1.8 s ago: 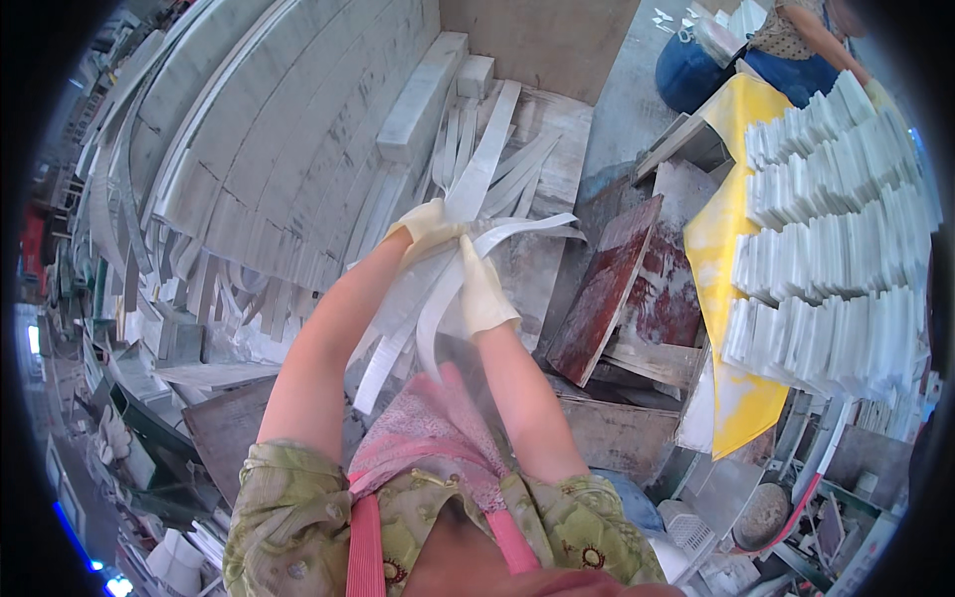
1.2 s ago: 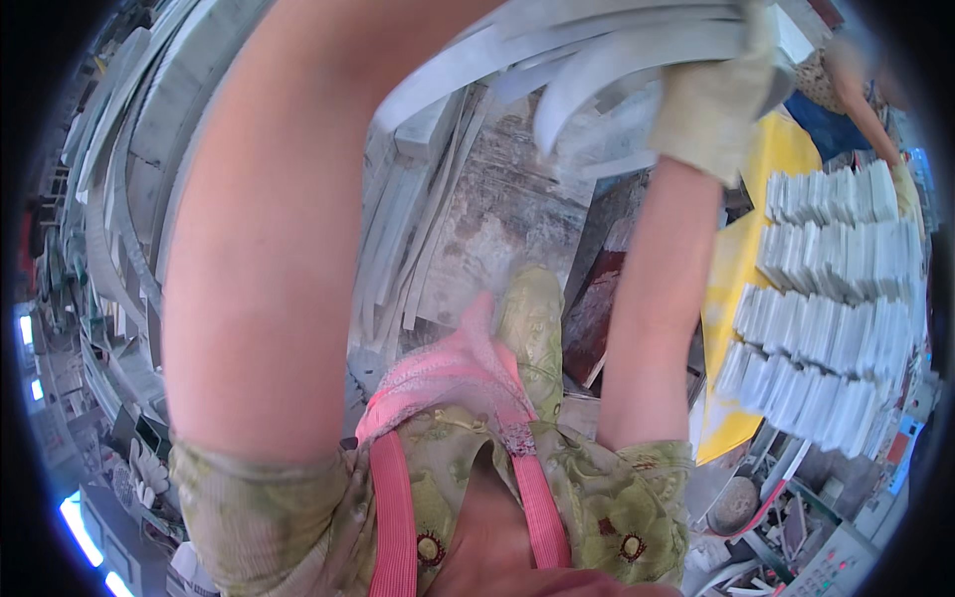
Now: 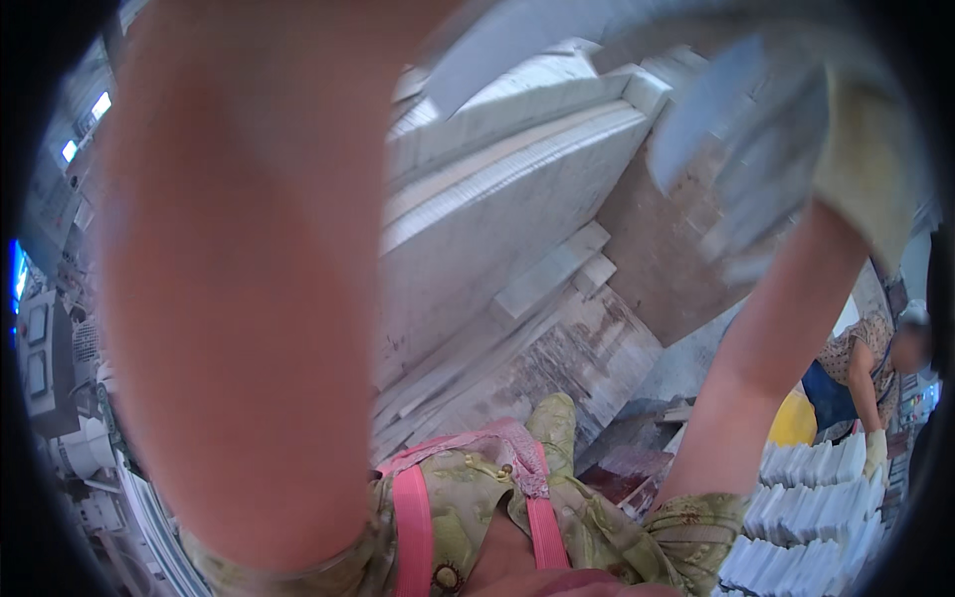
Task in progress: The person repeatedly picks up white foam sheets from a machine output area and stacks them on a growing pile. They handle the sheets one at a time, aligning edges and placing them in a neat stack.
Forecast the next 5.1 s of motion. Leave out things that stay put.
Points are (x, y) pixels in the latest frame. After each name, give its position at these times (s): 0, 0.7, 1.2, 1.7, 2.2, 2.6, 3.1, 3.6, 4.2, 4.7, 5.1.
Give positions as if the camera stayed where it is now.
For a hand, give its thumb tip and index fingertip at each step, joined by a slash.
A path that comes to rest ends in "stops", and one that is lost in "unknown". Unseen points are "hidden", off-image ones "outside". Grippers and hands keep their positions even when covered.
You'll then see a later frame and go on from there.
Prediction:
bundle of long white strips: (671, 67) (365, 106) (350, 131) (314, 176) (291, 171) (276, 180) (269, 165) (263, 175) (273, 161) (316, 120) (316, 120)
left hand: (774, 238)/(755, 223) (360, 97)/(358, 68) (345, 115)/(346, 81) (295, 168)/(276, 128) (269, 179)/(259, 137) (247, 174)/(254, 135) (237, 173)/(238, 147) (250, 174)/(242, 132) (267, 200)/(284, 153) (296, 222)/(292, 157) (489, 465)/(507, 454)
right hand: (805, 47)/(797, 26) (365, 100)/(366, 96) (366, 174)/(389, 157) (310, 208)/(339, 205) (275, 171)/(293, 165) (282, 203)/(282, 209) (268, 210)/(253, 228) (260, 234)/(252, 246) (322, 369)/(313, 343) (629, 444)/(623, 427) (558, 506)/(554, 502)

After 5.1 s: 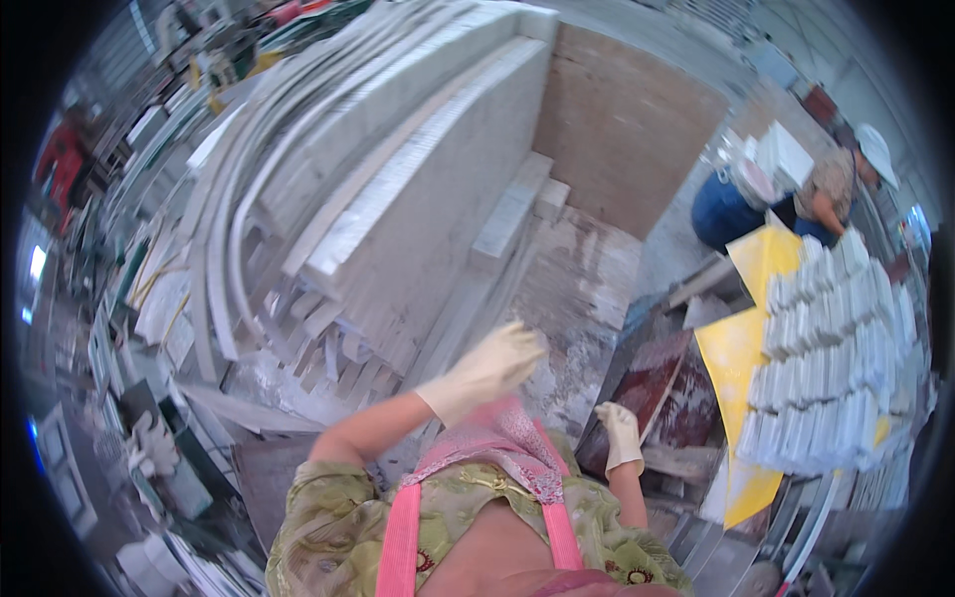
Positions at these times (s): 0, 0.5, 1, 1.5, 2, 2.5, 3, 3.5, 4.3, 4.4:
small white rectangular sheet: hidden hidden hidden (792, 576) (792, 576) (789, 572) hidden hidden (768, 492) (767, 493)
left hand: (528, 371)/(539, 354) (506, 450)/(504, 444) (607, 562)/(604, 558) (694, 592)/(687, 589) (759, 551)/(753, 549) (771, 544)/(766, 544) (778, 537)/(772, 537) (771, 534)/(765, 531) (778, 496)/(753, 500) (777, 496)/(753, 496)
right hand: (609, 407)/(603, 406) (579, 557)/(570, 557) outside outside outside (771, 581)/(783, 574) (779, 560)/(790, 551) (786, 554)/(792, 549) (761, 502)/(757, 488) (759, 505)/(754, 490)

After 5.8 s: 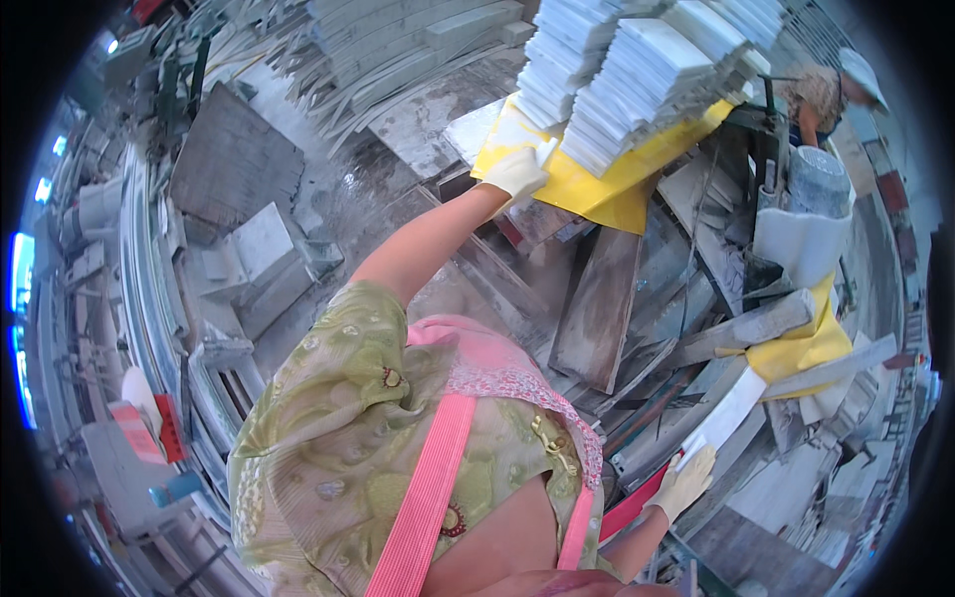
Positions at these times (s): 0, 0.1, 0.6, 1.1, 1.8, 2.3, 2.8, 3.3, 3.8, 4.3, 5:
small white rectangular sheet: (543, 154) (542, 153) (531, 140) (519, 127) (550, 148) (552, 147) (555, 144) (524, 123) (525, 124) (549, 142) (530, 124)
small white rectangular sheet: (695, 445) (694, 446) (709, 433) (713, 432) (602, 211) (550, 172) (559, 147) (525, 127) (526, 128) (553, 145) (529, 129)
small white rectangular sheet: hidden hidden hidden hidden hidden hidden (717, 429) (709, 427) (708, 425) (707, 421) (666, 469)
small white rectangular sheet: hidden hidden hidden hidden hidden hidden (740, 392) (740, 392) (740, 392) (735, 391) (699, 436)
left hand: (545, 173)/(532, 161) (539, 172)/(530, 163) (576, 148)/(571, 142) (552, 146)/(549, 139) (548, 162)/(537, 170) (565, 156)/(540, 169) (554, 166)/(538, 157) (543, 151)/(534, 135) (539, 148)/(525, 128) (551, 162)/(533, 155) (548, 148)/(536, 140)
right hand: (679, 458)/(709, 446) (676, 457)/(711, 444) (685, 432)/(715, 426) (690, 432)/(715, 428) (618, 210)/(609, 208) (547, 169)/(554, 158) (712, 378)/(719, 374) (689, 411)/(713, 415) (717, 405)/(735, 411) (730, 381)/(747, 385) (660, 476)/(697, 459)

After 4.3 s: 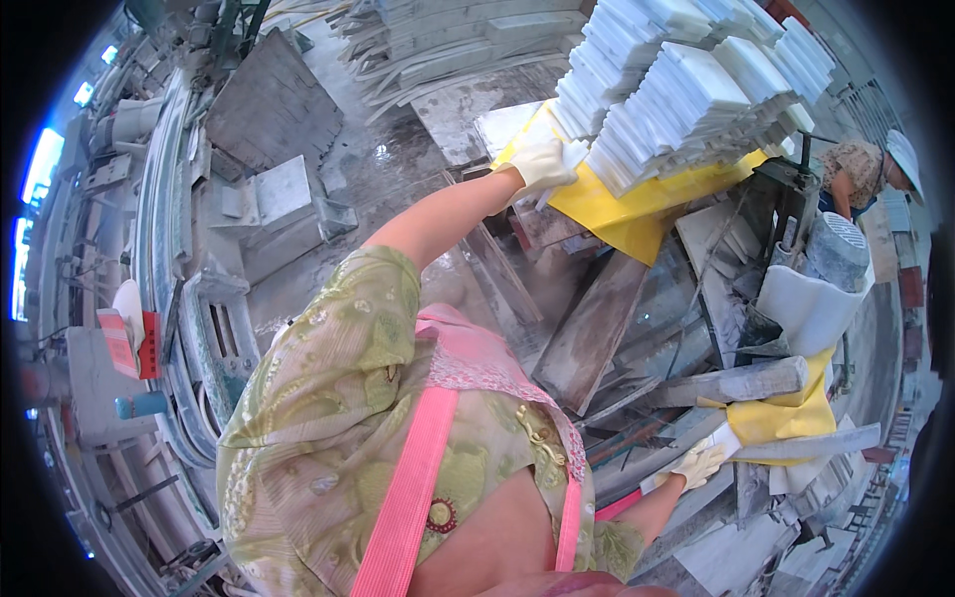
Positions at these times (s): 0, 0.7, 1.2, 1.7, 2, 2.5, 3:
small white rectangular sheet: (573, 154) (557, 132) (560, 134) (576, 156) (579, 156) (580, 163) (581, 167)
small white rectangular sheet: (576, 158) (557, 139) (560, 141) (579, 160) (582, 161) (583, 167) (584, 172)
small white rectangular sheet: (671, 472) (617, 510) (621, 518) (632, 500) (653, 492) (596, 238) (560, 192)
small white rectangular sheet: (707, 449) (658, 486) (658, 486) (658, 486) (669, 484) (629, 258) (581, 212)
left hand: (570, 174)/(554, 164) (571, 160)/(562, 150) (567, 163)/(564, 144) (576, 181)/(558, 165) (577, 180)/(561, 168) (589, 184)/(570, 176) (595, 184)/(565, 175)
right hand: (705, 438)/(721, 446) (609, 516)/(650, 508) (617, 514)/(640, 513) (624, 492)/(669, 491) (650, 489)/(683, 487) (616, 260)/(634, 249) (537, 196)/(577, 187)

